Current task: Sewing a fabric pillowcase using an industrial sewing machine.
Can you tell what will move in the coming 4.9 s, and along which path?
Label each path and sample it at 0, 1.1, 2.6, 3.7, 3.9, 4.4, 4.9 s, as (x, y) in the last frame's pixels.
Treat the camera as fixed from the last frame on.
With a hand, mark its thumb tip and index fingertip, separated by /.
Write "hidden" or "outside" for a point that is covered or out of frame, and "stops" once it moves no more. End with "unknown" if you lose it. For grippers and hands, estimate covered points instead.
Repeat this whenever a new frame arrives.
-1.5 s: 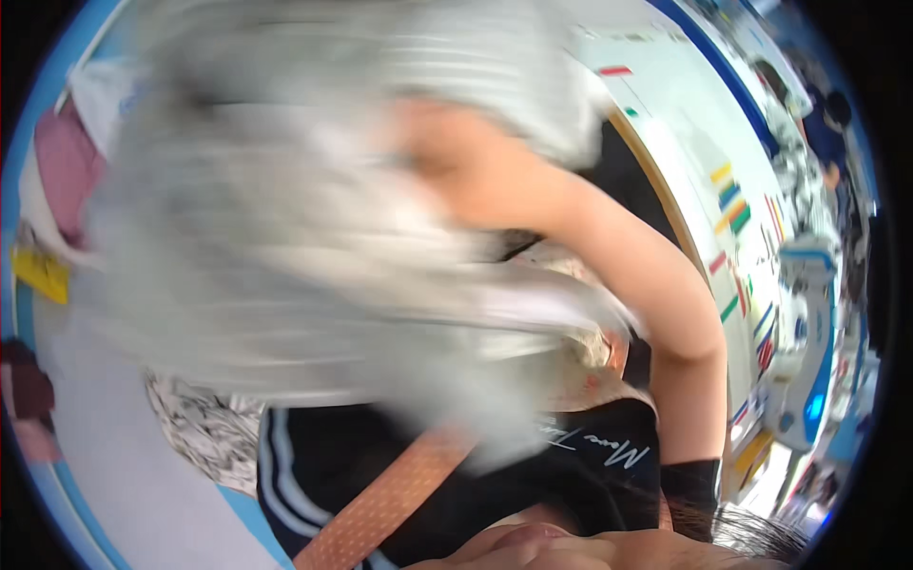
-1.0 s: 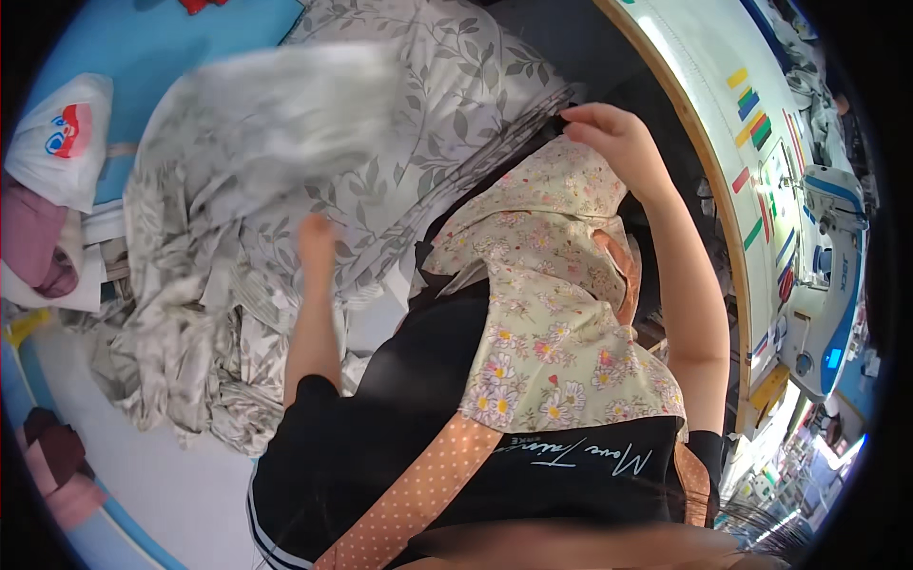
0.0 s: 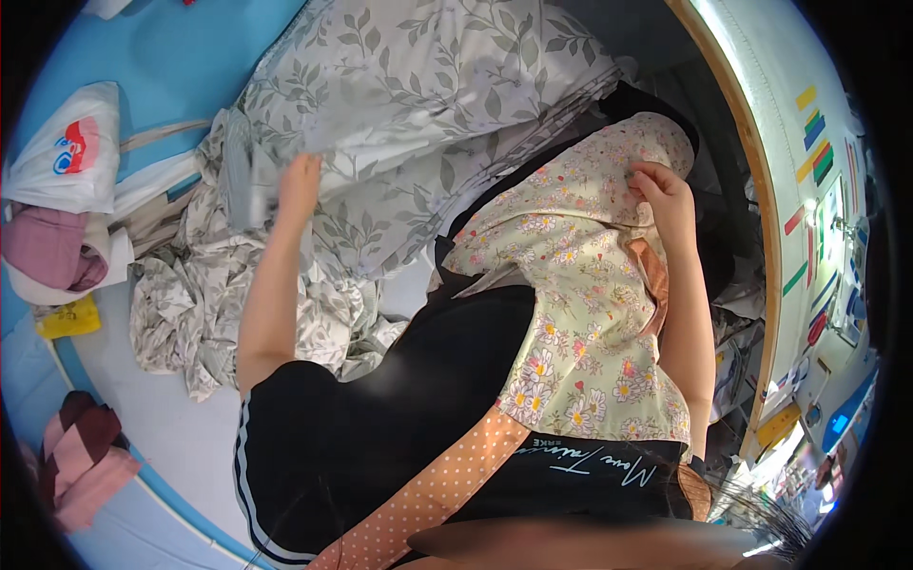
leaf-print fabric with green striped lining: (421, 93) (487, 68) (506, 40) outside (626, 114) (604, 151) (593, 166)
left hand: (318, 157)/(314, 162) (377, 133)/(370, 151) (477, 56)/(482, 33) unknown
right hand: (631, 173)/(624, 163) (661, 133)/(657, 122) (563, 127)/(559, 119) unknown

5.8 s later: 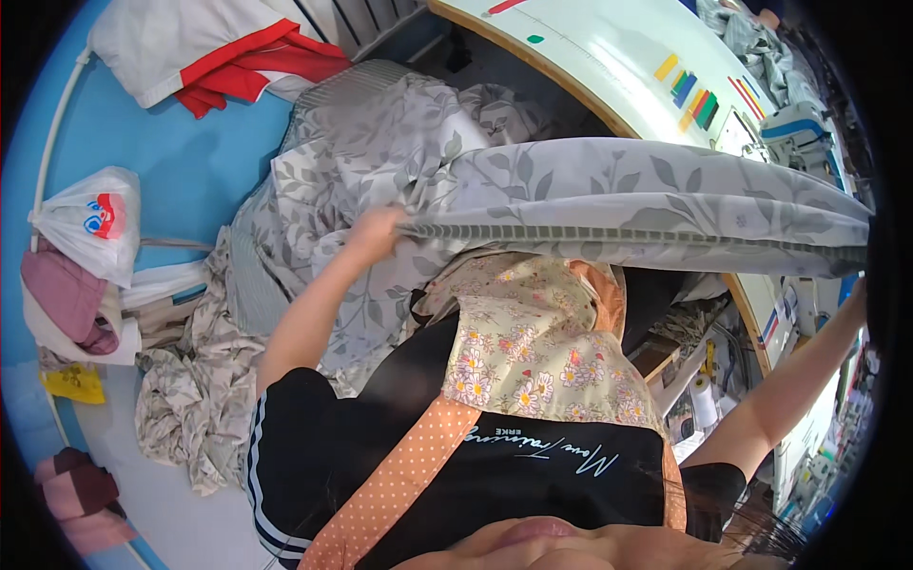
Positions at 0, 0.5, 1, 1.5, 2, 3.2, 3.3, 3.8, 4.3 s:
leaf-print fabric with green striped lining: (514, 207) (520, 145) (537, 206) (535, 234) (588, 271) (556, 278) (558, 288) (573, 293) (571, 297)

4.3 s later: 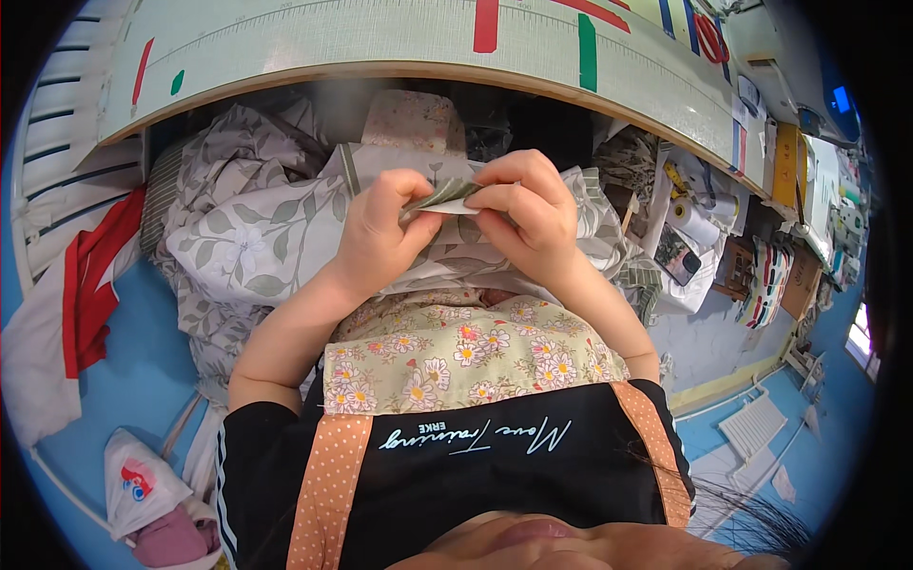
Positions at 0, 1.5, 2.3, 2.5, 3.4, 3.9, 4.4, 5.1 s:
leaf-print fabric with green striped lining: (439, 249) (441, 257) (438, 256) (438, 252) (451, 262) (450, 265) (451, 267) (445, 262)
left hand: (439, 215)/(422, 186) (440, 215)/(434, 197) (461, 216)/(442, 184) (457, 209)/(443, 186) (455, 229)/(442, 223) (451, 230)/(446, 226) (454, 231)/(455, 226) (449, 227)/(438, 212)
right hand: (475, 211)/(478, 199) (465, 215)/(470, 207) (468, 195)/(485, 192) (468, 192)/(485, 189) (473, 221)/(492, 217) (485, 224)/(492, 224) (488, 228)/(485, 219) (474, 223)/(482, 210)

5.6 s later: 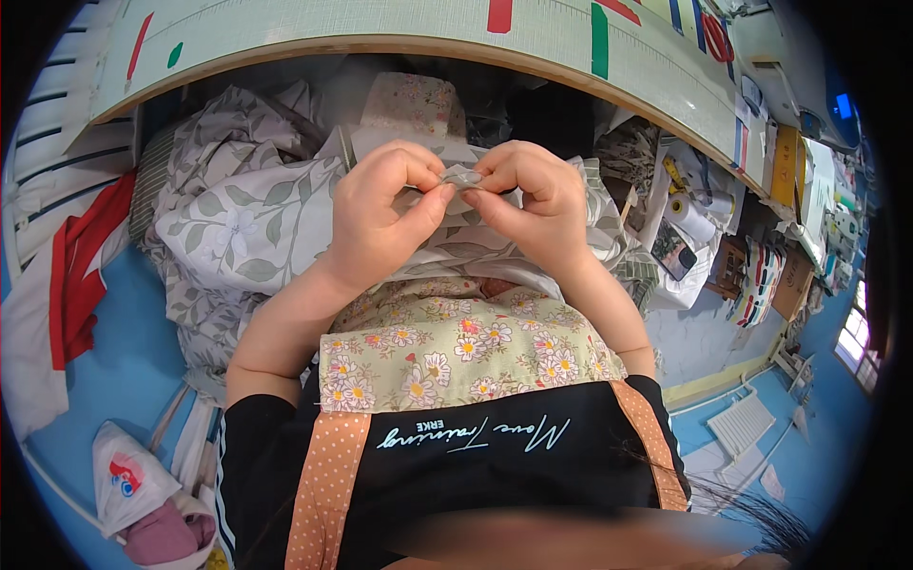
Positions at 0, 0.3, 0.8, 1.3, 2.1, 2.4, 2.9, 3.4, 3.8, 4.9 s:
leaf-print fabric with green striped lining: (442, 245) (439, 241) (410, 205) (409, 194) (408, 208) (416, 205) (431, 208) (421, 208) stops
left hand: (440, 191)/(429, 188) (435, 177)/(434, 169) (74, 95)/(66, 75) (88, 93)/(94, 77) (107, 155)/(111, 142) (100, 167)/(104, 163) (121, 164)/(124, 162) stops
right hand: (468, 198)/(487, 191) (465, 194)/(487, 190) (562, 250)/(580, 231) (575, 225)/(593, 201) (550, 247)/(552, 235) (575, 242)/(580, 235) (584, 236)/(592, 233) (574, 243)/(579, 234) (565, 246)/(574, 229) (571, 241)/(583, 231)

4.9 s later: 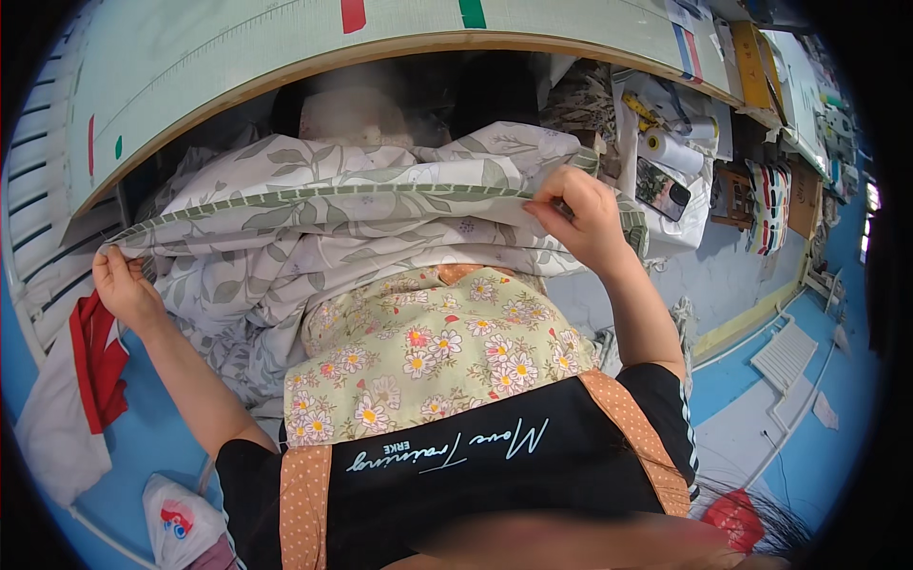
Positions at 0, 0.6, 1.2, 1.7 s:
left hand: (110, 252)/(113, 245) (111, 283)/(115, 271) (118, 275)/(121, 267) (118, 270)/(122, 261)
right hand: (528, 211)/(535, 197) (545, 222)/(545, 219) (541, 225)/(533, 220) (538, 221)/(534, 217)

